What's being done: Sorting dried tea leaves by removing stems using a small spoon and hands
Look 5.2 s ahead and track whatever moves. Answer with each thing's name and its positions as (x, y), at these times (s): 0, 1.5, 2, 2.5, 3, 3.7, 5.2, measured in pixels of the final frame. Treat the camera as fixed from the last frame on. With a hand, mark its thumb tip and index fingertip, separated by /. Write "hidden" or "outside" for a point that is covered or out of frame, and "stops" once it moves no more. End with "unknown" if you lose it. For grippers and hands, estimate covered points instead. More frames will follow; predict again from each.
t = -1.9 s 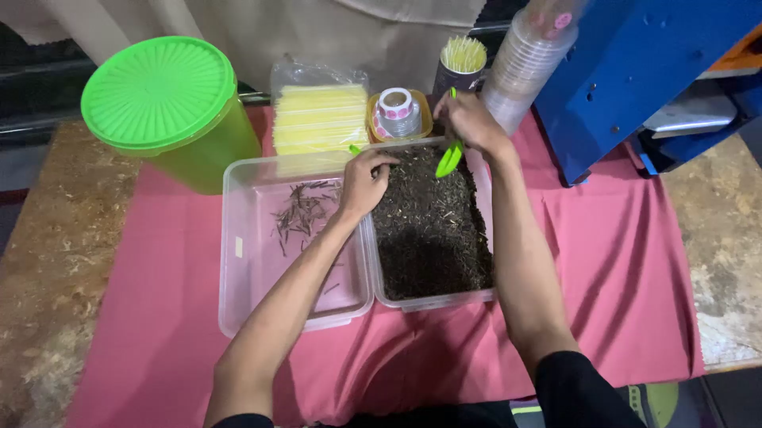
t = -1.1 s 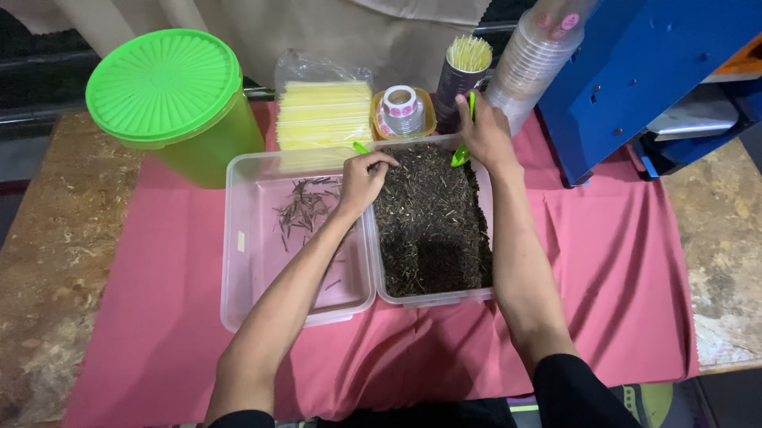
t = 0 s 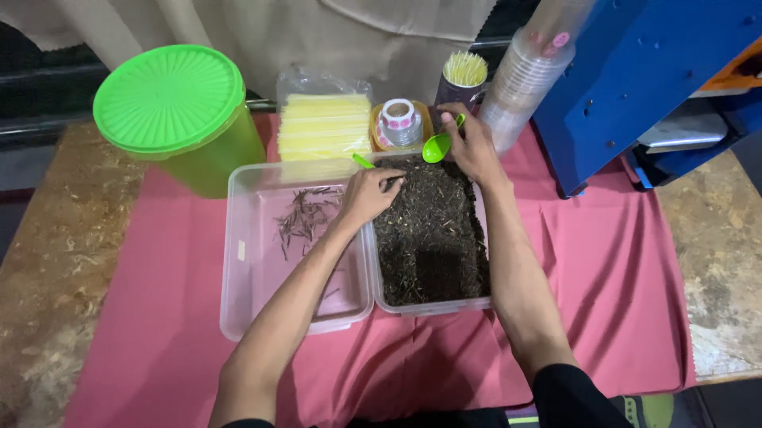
green plastic spoon: (441, 143) (424, 148) (426, 149) (436, 152) (427, 146) (428, 144) (429, 162)
right hand: (445, 114)/(436, 105) (417, 135)/(412, 130) (417, 135)/(414, 130) (424, 131)/(422, 129) (421, 145)/(416, 143) (420, 141)/(414, 141) (418, 141)/(428, 165)

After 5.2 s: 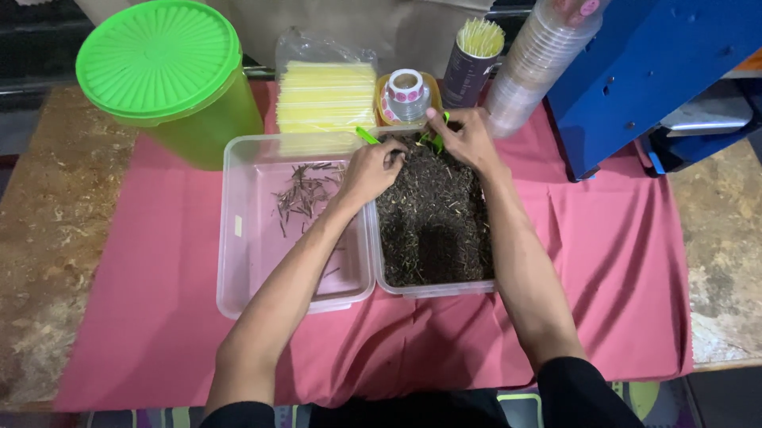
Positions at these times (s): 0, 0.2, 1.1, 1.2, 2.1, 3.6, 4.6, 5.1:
green plastic spoon: (438, 138) (438, 137) (435, 136) (436, 135) (457, 135) (461, 151) (441, 137) (431, 142)
left hand: (402, 163)/(407, 157) (403, 162)/(407, 157) (403, 158)/(414, 138) (407, 159)/(418, 142) (404, 162)/(412, 154) (405, 159)/(414, 154) (408, 169)/(421, 150) (408, 165)/(424, 147)
right hand: (428, 115)/(437, 141) (431, 110)/(441, 139) (427, 102)/(438, 138) (426, 103)/(434, 138) (455, 93)/(466, 122) (442, 98)/(440, 135) (435, 97)/(435, 131) (432, 101)/(433, 133)

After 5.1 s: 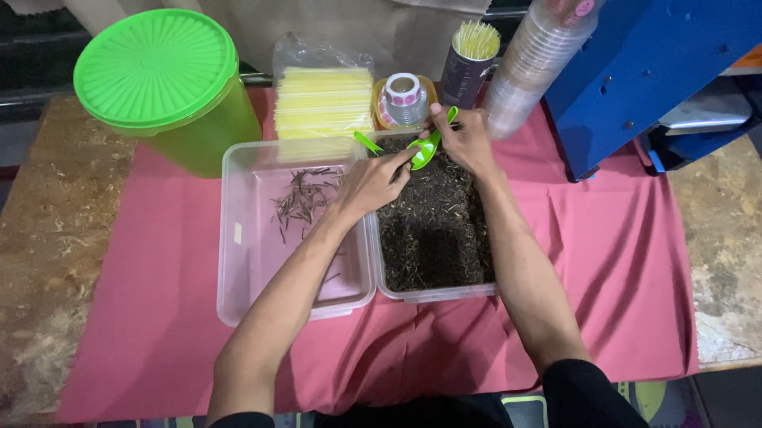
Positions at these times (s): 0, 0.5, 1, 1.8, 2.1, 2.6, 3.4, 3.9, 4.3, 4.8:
green plastic spoon: (429, 145) (433, 140) (435, 136) (461, 133) (449, 125) (415, 146) (402, 247) (407, 201) (433, 156) (405, 145)
left hand: (406, 168)/(422, 151) (404, 170)/(420, 153) (410, 164)/(422, 154) (399, 154)/(400, 150) (395, 145)/(394, 143) (387, 141)/(392, 136) (390, 142)/(393, 137) (389, 141)/(394, 137) (388, 141)/(394, 137) (383, 139)/(390, 133)
right hand: (429, 104)/(430, 136) (438, 94)/(430, 126) (444, 89)/(435, 123) (462, 94)/(470, 114) (449, 95)/(452, 113) (433, 103)/(412, 120) (398, 242)/(374, 245) (399, 192)/(385, 184) (429, 128)/(420, 112) (411, 127)/(406, 118)

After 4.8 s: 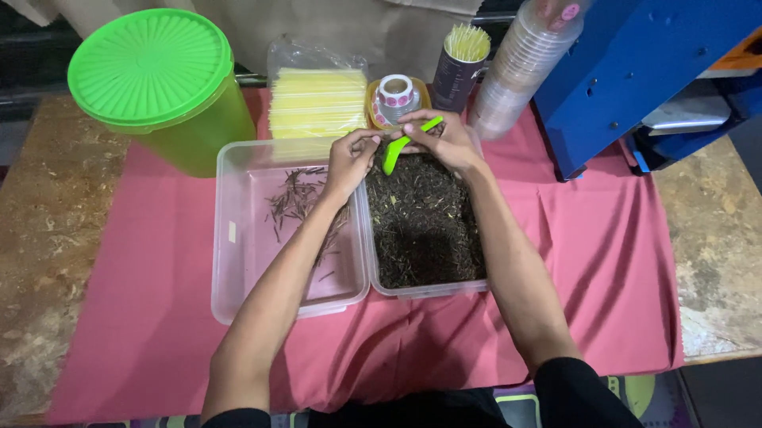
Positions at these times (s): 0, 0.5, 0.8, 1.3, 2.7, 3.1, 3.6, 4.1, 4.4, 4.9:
green plastic spoon: (399, 144) (430, 121) (441, 130) (468, 131) (442, 127) (457, 140) (442, 157) (433, 133) (465, 147) (452, 171)
left hand: (377, 138)/(384, 133) (382, 145)/(385, 137) (388, 152)/(392, 144) (391, 157)/(397, 151) stops
right hand: (405, 126)/(400, 118) (450, 94)/(448, 92) (447, 101)/(452, 97) (465, 99)/(469, 108) (432, 104)/(433, 105) (445, 111)/(453, 118) (422, 128)/(428, 137) (424, 111)/(427, 120) (451, 112)/(462, 119) (426, 140)/(435, 148)

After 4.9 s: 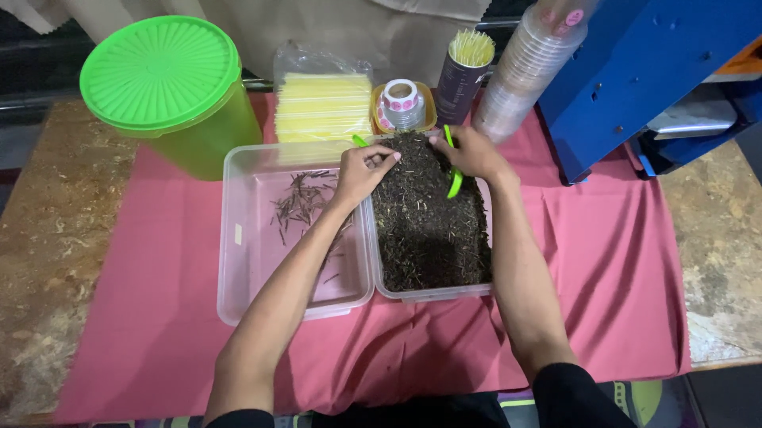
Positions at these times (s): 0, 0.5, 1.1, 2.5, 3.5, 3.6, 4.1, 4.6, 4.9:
green plastic spoon: (457, 175) (439, 140) (448, 130) (404, 156) (470, 140) (467, 142) (447, 136) (443, 139) (465, 123)
left hand: (396, 158)/(398, 155) (395, 157)/(397, 155) (393, 151)/(395, 148) (328, 208)/(324, 201) (394, 162)/(392, 153) (400, 158)/(399, 151) (411, 176)/(417, 166) (392, 157)/(402, 141) (409, 165)/(422, 158)
right hand: (431, 144)/(440, 152) (428, 116)/(429, 116) (439, 111)/(438, 113) (406, 125)/(407, 137) (466, 107)/(472, 118) (460, 113)/(462, 122) (431, 119)/(425, 118) (441, 109)/(432, 111) (452, 114)/(451, 116)

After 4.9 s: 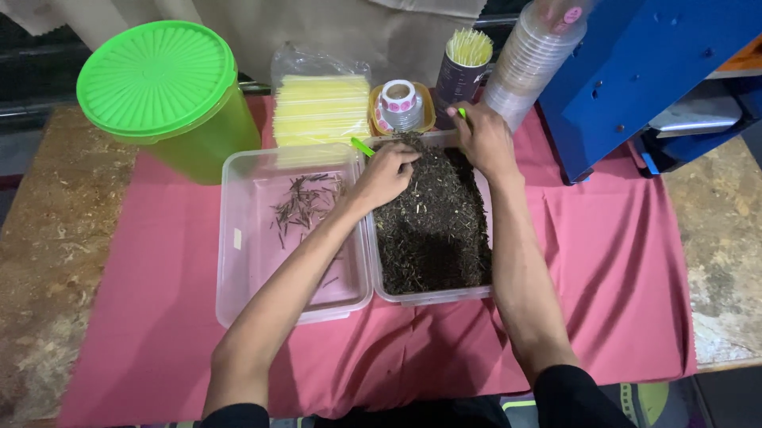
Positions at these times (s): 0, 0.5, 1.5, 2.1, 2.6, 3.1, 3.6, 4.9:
green plastic spoon: (463, 124) (442, 146) (470, 235) (430, 179) (419, 143) (407, 164) (444, 130) (450, 139)
left hand: (407, 167)/(420, 159) (390, 158)/(400, 157) (386, 164)/(390, 173) (382, 163)/(388, 172) (378, 163)/(386, 171) (379, 160)/(386, 168) (379, 162)/(386, 170) (383, 165)/(389, 175)
right hand: (449, 115)/(449, 117) (421, 138)/(431, 148) (443, 204)/(466, 214) (414, 166)/(420, 167) (415, 136)/(421, 134) (417, 181)/(409, 179) (462, 151)/(455, 147) (450, 120)/(449, 107)

